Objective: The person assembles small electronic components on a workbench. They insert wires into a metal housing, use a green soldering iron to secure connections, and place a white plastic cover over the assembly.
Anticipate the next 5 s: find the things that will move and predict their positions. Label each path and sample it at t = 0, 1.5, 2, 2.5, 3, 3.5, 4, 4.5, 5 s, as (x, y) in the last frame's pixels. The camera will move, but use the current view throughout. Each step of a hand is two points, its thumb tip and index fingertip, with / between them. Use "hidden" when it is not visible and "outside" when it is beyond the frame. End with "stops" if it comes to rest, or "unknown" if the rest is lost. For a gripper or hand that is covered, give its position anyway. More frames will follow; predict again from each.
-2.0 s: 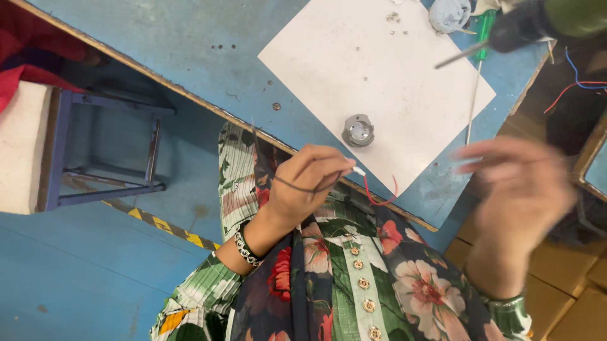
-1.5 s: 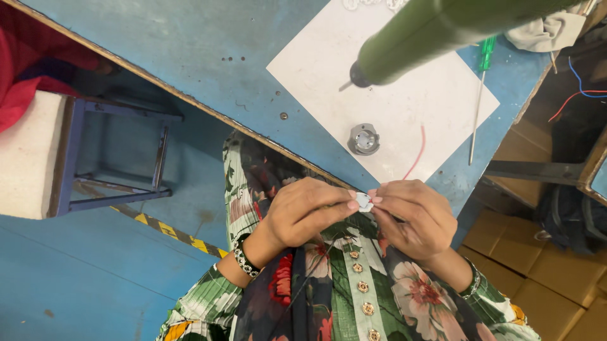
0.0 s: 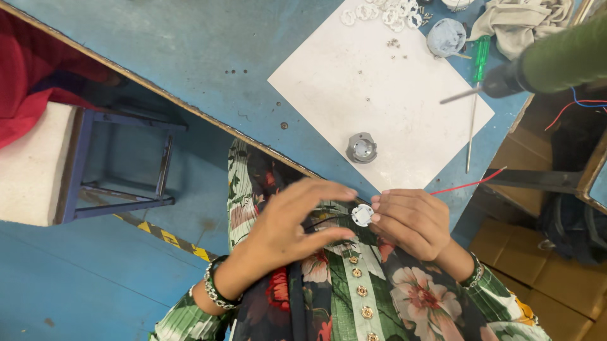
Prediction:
white LED disc with red and black wires: (362, 215) (361, 222) (367, 220) (366, 226) (367, 232) (369, 238) (366, 219) (360, 192) (356, 186)
left hand: (351, 237)/(347, 194) (349, 222)/(345, 215) (349, 225)/(354, 215) (358, 227)/(349, 223) (354, 237)/(355, 228) (357, 244)/(361, 232) (354, 220)/(354, 210) (351, 196)/(349, 190) (349, 186)/(338, 177)
right hand: (366, 216)/(375, 211) (364, 223)/(377, 216) (370, 217)/(381, 213) (368, 221)/(381, 218) (370, 227)/(380, 224) (374, 234)/(381, 229) (372, 217)/(379, 213) (369, 200)/(368, 197) (366, 193)/(365, 192)

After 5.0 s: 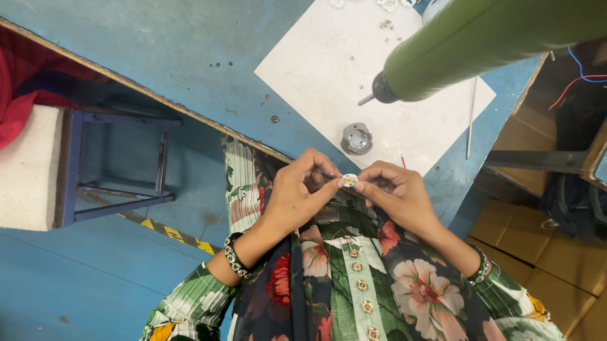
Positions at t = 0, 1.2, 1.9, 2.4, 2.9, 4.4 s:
white LED disc with red and black wires: (349, 180) (359, 176) (357, 135) (359, 129) hidden (362, 152)
left hand: (340, 181)/(329, 173) (349, 178)/(335, 170) (352, 130)/(352, 128) (353, 123)/(353, 120) (359, 117)/(357, 114) (347, 153)/(345, 148)
right hand: (360, 187)/(359, 185) (365, 179)/(365, 181) (366, 135)/(368, 135) (370, 129)/(373, 127) (373, 129)/(375, 123) (371, 156)/(379, 143)

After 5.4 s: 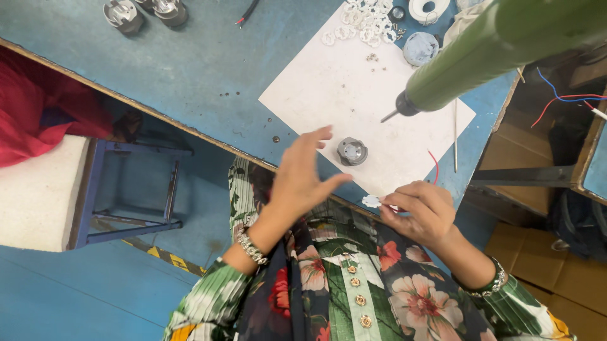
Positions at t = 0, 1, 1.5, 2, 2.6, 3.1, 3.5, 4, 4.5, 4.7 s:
white LED disc with red and black wires: (372, 201) (362, 158) (360, 149) (362, 148) (364, 150) (360, 151) hidden hidden hidden hidden
left hand: (349, 178)/(328, 129) (355, 157)/(350, 148) (353, 150)/(351, 142) (358, 149)/(358, 138) (358, 152)/(360, 142) (355, 148)/(358, 143) (358, 145)/(358, 141) (358, 151)/(357, 147) stops
right hand: (381, 196)/(389, 196) (371, 160)/(375, 161) (369, 150)/(372, 148) (372, 149)/(373, 149) (376, 155)/(377, 153) (370, 153)/(376, 147) (372, 152)/(376, 146) (368, 160)/(379, 149) stops

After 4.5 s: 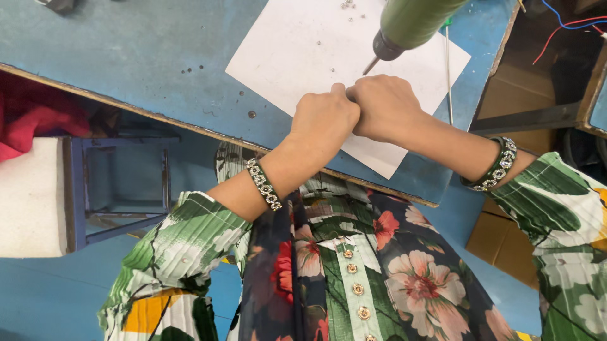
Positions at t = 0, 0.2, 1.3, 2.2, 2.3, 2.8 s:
left hand: (335, 117)/(335, 111) (336, 119)/(335, 113) (333, 123)/(334, 119) (332, 124)/(332, 119) (332, 126)/(333, 122) (332, 131)/(332, 128)
right hand: (351, 121)/(355, 112) (352, 124)/(358, 114) (386, 103)/(396, 83) (333, 141)/(351, 102) (331, 142)/(348, 106) (331, 147)/(358, 102)

